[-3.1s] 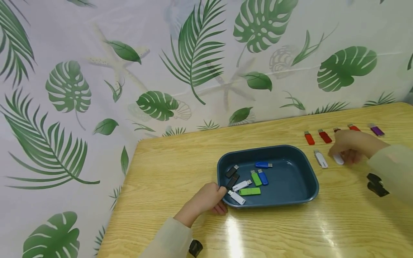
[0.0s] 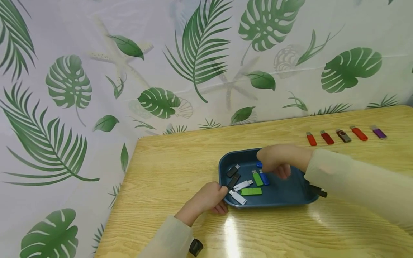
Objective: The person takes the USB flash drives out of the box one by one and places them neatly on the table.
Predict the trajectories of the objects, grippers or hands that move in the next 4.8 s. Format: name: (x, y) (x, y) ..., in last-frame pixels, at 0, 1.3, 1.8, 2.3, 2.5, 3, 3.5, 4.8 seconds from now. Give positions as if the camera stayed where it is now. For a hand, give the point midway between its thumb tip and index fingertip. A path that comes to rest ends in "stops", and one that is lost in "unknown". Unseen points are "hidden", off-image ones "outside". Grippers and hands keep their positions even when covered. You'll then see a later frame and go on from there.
white and gray USB drive: (243, 185) (240, 187) (240, 187) (252, 185) (253, 185) (258, 181) (263, 176) (321, 154)
right hand: (270, 168) (247, 176) (243, 178) (246, 175) (246, 176) (250, 172) (255, 169) (313, 148)

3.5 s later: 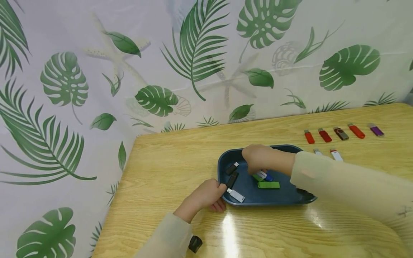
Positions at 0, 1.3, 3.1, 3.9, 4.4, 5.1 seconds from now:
white and gray USB drive: (261, 173) (319, 152) hidden hidden (355, 157) (355, 157)
right hand: (253, 167) (311, 146) unknown

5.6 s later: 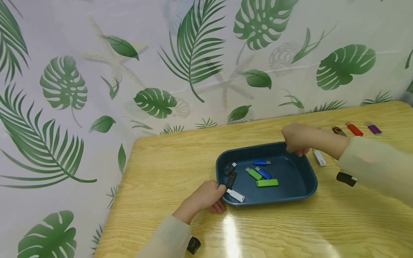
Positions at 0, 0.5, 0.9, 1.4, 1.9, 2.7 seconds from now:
white rectangular USB drive: (236, 195) (236, 195) (236, 195) (236, 195) (239, 197) (248, 190)
right hand: (289, 149) (268, 162) (255, 172) (241, 182) (237, 189) (241, 184)

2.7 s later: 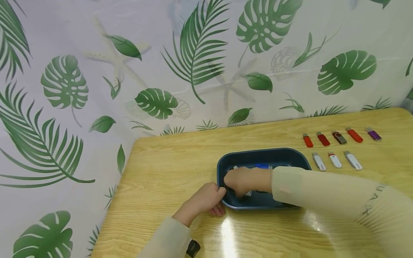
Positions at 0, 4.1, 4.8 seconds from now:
white rectangular USB drive: (247, 193) (370, 158) (370, 158)

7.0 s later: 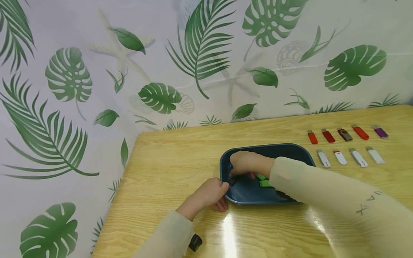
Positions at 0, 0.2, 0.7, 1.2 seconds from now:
long black USB drive: (233, 180) (233, 180) (246, 180) (246, 180)

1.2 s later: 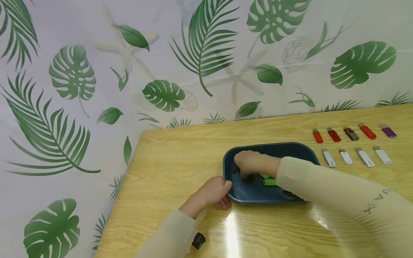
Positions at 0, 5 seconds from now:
long black USB drive: (249, 178) (407, 154)

